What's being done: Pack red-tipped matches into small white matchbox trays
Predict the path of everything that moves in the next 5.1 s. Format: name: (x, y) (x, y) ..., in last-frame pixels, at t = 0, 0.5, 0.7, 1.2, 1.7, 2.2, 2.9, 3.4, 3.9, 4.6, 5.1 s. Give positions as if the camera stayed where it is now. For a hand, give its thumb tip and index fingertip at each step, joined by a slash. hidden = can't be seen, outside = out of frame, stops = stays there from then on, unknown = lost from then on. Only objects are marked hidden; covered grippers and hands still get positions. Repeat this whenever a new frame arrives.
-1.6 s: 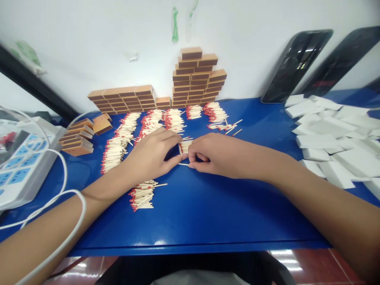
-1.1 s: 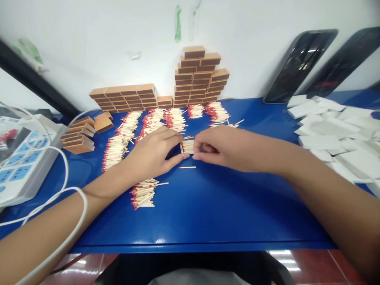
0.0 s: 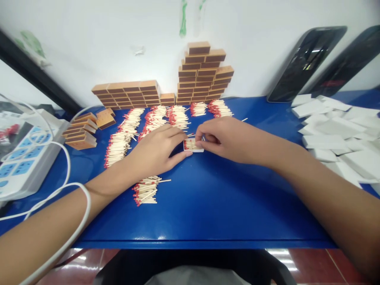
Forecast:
right hand: (200, 143)/(201, 148) (195, 141)/(196, 143) (192, 144)/(194, 146) (192, 142)/(196, 147) (191, 143)/(196, 148) (191, 143)/(196, 148) (192, 143)/(198, 149) (197, 149)/(196, 149) (197, 154)/(195, 145) (198, 129)/(199, 133) (196, 135)/(195, 138)

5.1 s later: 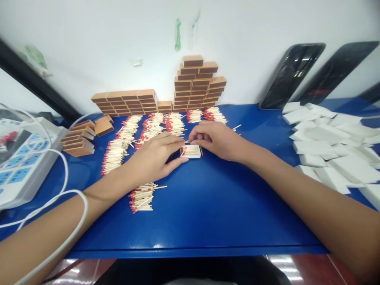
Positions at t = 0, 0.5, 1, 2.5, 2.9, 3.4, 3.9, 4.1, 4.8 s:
white matchbox tray: (191, 151) (191, 150) (190, 150) (192, 154) (193, 159) (193, 159) (189, 151) (187, 152) (184, 147)
red-tipped match: (186, 142) (189, 134) (189, 140) (191, 143) (193, 145) (190, 147) (191, 141) (185, 147) hidden
left hand: (189, 159)/(187, 148) (187, 157)/(184, 148) (187, 157)/(185, 148) (189, 162)/(189, 150) (190, 168)/(190, 156) (188, 167)/(188, 156) (188, 160)/(182, 151) (187, 159)/(183, 153) (184, 155)/(177, 149)
right hand: (192, 141)/(192, 143) (197, 132)/(200, 136) (199, 138)/(203, 141) (203, 141)/(196, 141) (201, 143)/(203, 145) (193, 149)/(195, 146) (194, 140)/(199, 142) (189, 151)/(192, 153) (190, 163)/(198, 158)

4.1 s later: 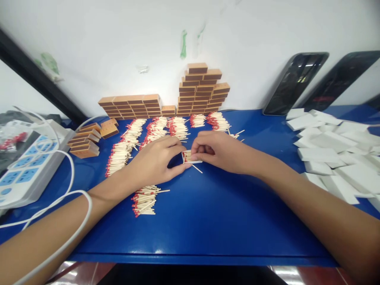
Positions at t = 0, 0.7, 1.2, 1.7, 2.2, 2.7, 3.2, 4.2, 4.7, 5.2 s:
red-tipped match: (197, 168) (192, 164) (191, 152) hidden hidden hidden hidden hidden hidden hidden
right hand: (193, 155)/(196, 158) (194, 167)/(202, 163) (189, 153)/(186, 157) (196, 154)/(186, 159) (194, 153)/(182, 157) (188, 158)/(183, 161) (184, 164)/(185, 162) (190, 150)/(189, 152) (194, 143)/(192, 145) (117, 128)/(114, 127)

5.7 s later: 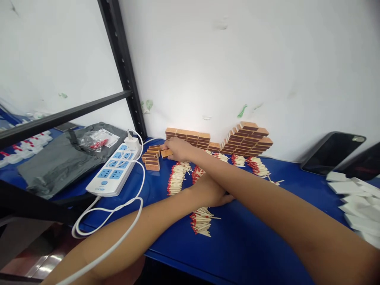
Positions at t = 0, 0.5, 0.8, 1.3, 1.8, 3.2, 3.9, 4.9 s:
white matchbox tray: (237, 189) (237, 189) (232, 169) (231, 166) (232, 167) hidden hidden hidden
brown matchbox sleeve: (166, 153) (216, 144) (255, 167) (247, 169) (248, 166) (217, 143) stops
left hand: (236, 194)/(240, 180) (237, 196)/(229, 187) (232, 176)/(226, 167) (231, 173)/(227, 163) (233, 176)/(229, 164) (216, 148)/(216, 140) (217, 141)/(218, 143) (214, 155)/(206, 156)
right hand: (170, 158)/(167, 152) (215, 153)/(215, 144) (255, 172)/(255, 162) (250, 176)/(248, 165) (253, 171)/(250, 162) (261, 166)/(254, 158) (261, 165)/(255, 166) (279, 156)/(273, 160)

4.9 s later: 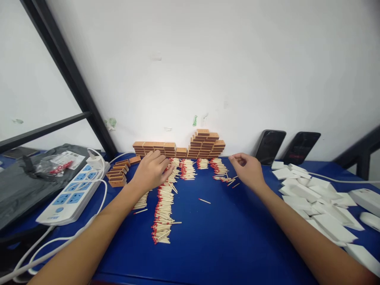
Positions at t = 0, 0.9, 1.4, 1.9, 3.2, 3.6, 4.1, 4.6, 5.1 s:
white matchbox tray: (278, 165) (263, 161) (198, 184) (197, 178) (199, 183) (195, 178) (194, 179) (196, 183) (195, 184)
left hand: (173, 165)/(167, 166) (180, 172)/(178, 170) (199, 193)/(198, 178) (192, 183)/(194, 175) (193, 189)/(194, 180) (190, 183)/(190, 174) (190, 185)/(190, 176) (192, 187)/(191, 180) (192, 188)/(191, 181)
right hand: (230, 157)/(229, 161) (253, 160)/(259, 163) (202, 178)/(199, 189) (206, 176)/(203, 180) (220, 177)/(223, 180) (211, 180)/(211, 183) (209, 181)/(210, 184) (205, 191)/(209, 190) (229, 180)/(236, 183)

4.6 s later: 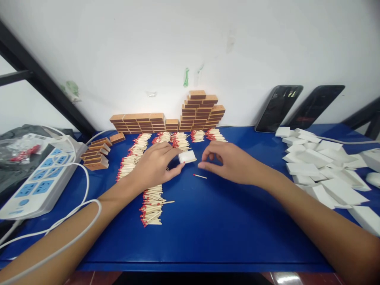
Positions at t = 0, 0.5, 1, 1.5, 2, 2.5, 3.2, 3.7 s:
white matchbox tray: (187, 158) (187, 159) (188, 160) (189, 161) (191, 166) stops
red-tipped match: hidden (225, 157) (223, 159) (221, 159) (194, 170) (194, 170) hidden hidden
left hand: (183, 163)/(182, 155) (183, 165)/(182, 157) (184, 165)/(183, 158) (185, 167)/(183, 160) (191, 173)/(189, 166) stops
right hand: (198, 166)/(204, 164) (227, 150)/(234, 154) (224, 159)/(228, 161) (221, 159)/(229, 161) (198, 166)/(198, 168) (195, 166)/(196, 170) (225, 156)/(228, 155) (222, 157)/(228, 160)

